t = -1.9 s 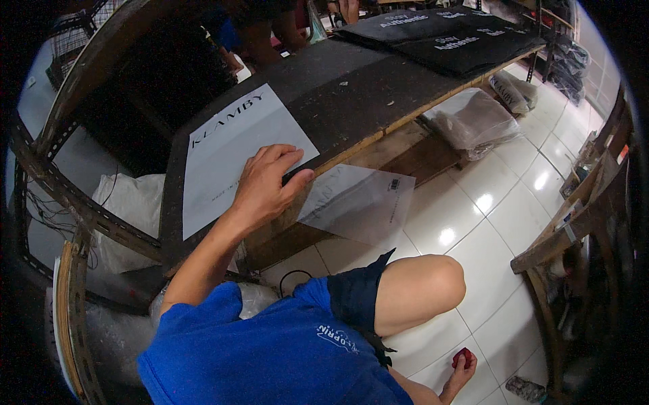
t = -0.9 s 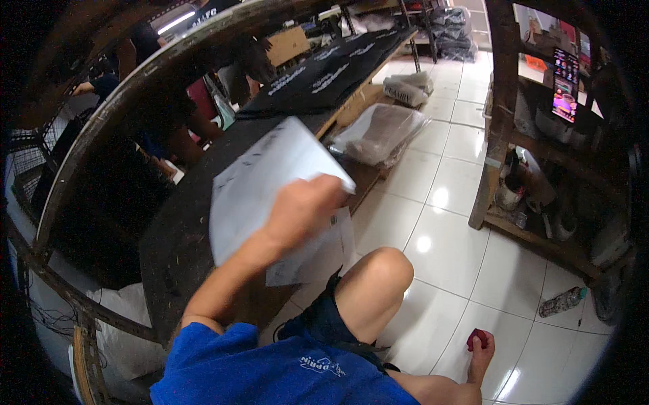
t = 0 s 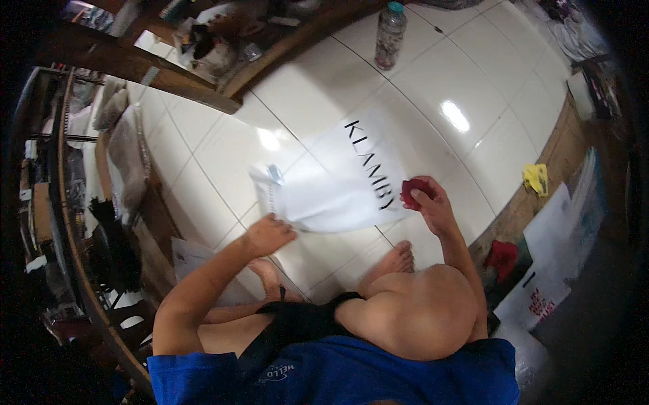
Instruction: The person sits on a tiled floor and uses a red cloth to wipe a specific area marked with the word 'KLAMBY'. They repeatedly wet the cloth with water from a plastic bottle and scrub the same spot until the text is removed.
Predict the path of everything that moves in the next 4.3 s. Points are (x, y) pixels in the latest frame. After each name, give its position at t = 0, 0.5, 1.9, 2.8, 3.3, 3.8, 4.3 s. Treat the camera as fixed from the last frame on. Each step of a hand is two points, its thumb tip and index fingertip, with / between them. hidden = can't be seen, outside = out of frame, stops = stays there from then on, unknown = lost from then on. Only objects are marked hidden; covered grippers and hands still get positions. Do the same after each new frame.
translucent KLAMBY plastic bag: (330, 184) (304, 192) (285, 165) stops
dark red cloth: (414, 192) (401, 206) (377, 190) (384, 226) (385, 232) (384, 227) (383, 218)
left hand: (281, 240)/(288, 236) (294, 211)/(293, 201) (369, 176)/(377, 148) stops
right hand: (414, 190)/(411, 181) (398, 209)/(395, 200) (382, 197)/(380, 195) (383, 224)/(384, 223) (387, 230)/(386, 229) (388, 227)/(387, 226) (390, 220)/(387, 217)

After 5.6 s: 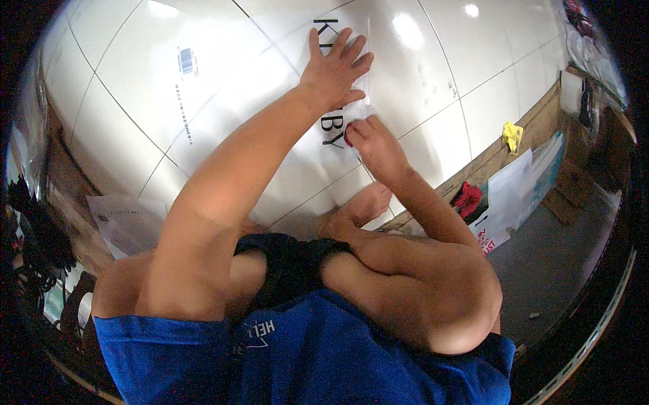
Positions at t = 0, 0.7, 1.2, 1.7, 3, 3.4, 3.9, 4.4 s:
dark red cloth: (350, 135) (362, 114) (369, 154) (361, 122) (415, 140) (410, 118) (398, 116) (424, 191)
left hand: (360, 92)/(369, 56) (370, 85)/(378, 48) (371, 85)/(378, 48) (370, 85)/(378, 49) (408, 125)/(409, 118) (405, 88)/(394, 103) (400, 78)/(393, 95) (412, 185)/(416, 180)
right hand: (359, 147)/(354, 141) (371, 125)/(368, 118) (378, 166)/(373, 158) (369, 131)/(368, 125) (426, 141)/(424, 127) (434, 114)/(417, 117) (427, 110)/(410, 102) (453, 155)/(449, 158)

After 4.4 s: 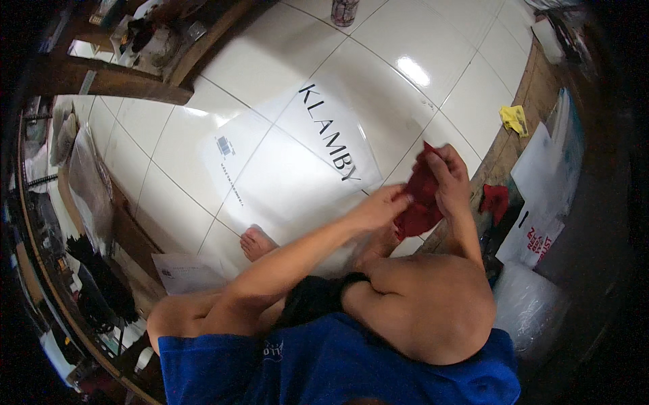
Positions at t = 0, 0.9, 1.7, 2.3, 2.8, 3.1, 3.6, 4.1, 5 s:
dark red cloth: (420, 197) (417, 190) (408, 205) (441, 148) (450, 152) (454, 154) (455, 163) (460, 166) (454, 157)
plastic bottle with teal cap: (345, 11) (345, 11) (345, 11) (345, 11) (385, 12) (426, 89) (422, 108) (422, 119) (409, 117)
left hand: (409, 197)/(416, 192) (409, 199)/(411, 192) (388, 184)/(392, 179) (350, 15)/outside (392, 26)/outside (424, 102)/(433, 61) (421, 124)/(429, 81) (418, 135)/(431, 94) (406, 134)/(425, 96)
right hand: (428, 154)/(427, 159) (419, 177)/(414, 172) (431, 177)/(432, 183) (454, 139)/(455, 144) (470, 143)/(474, 140) (484, 136)/(489, 123) (487, 143)/(486, 133) (484, 139)/(482, 131) (478, 133)/(477, 129)

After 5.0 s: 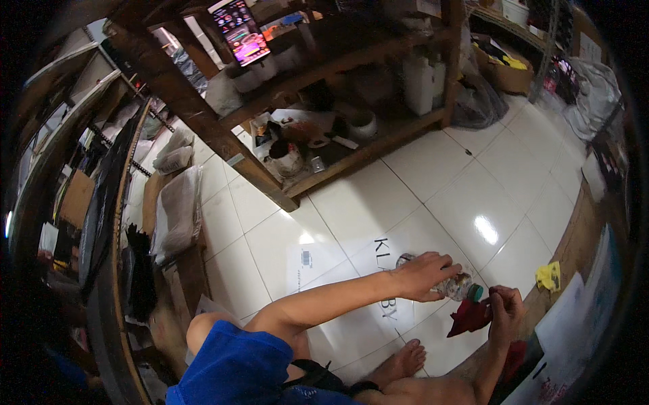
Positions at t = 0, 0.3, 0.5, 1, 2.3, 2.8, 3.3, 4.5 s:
dark red cloth: (471, 316) (472, 309) (475, 321) (469, 318) (469, 293) (469, 299) (438, 335) (440, 336)
plastic bottle with teal cap: (446, 282) (442, 277) (444, 287) (441, 280) (453, 252) (449, 203) (435, 190) hidden
left hand: (439, 295)/(459, 268) (433, 291)/(454, 262) (434, 301)/(456, 274) (433, 294)/(457, 270) (445, 266)/(467, 241) (452, 217)/(448, 185) (447, 186)/(438, 161) (390, 328)/(385, 295)
right hand: (494, 297)/(495, 294) (490, 290)/(488, 286) (487, 302)/(486, 298) (479, 301)/(478, 299) (495, 275)/(491, 270) (505, 279)/(502, 271) (446, 325)/(444, 321) (403, 320)/(404, 318)

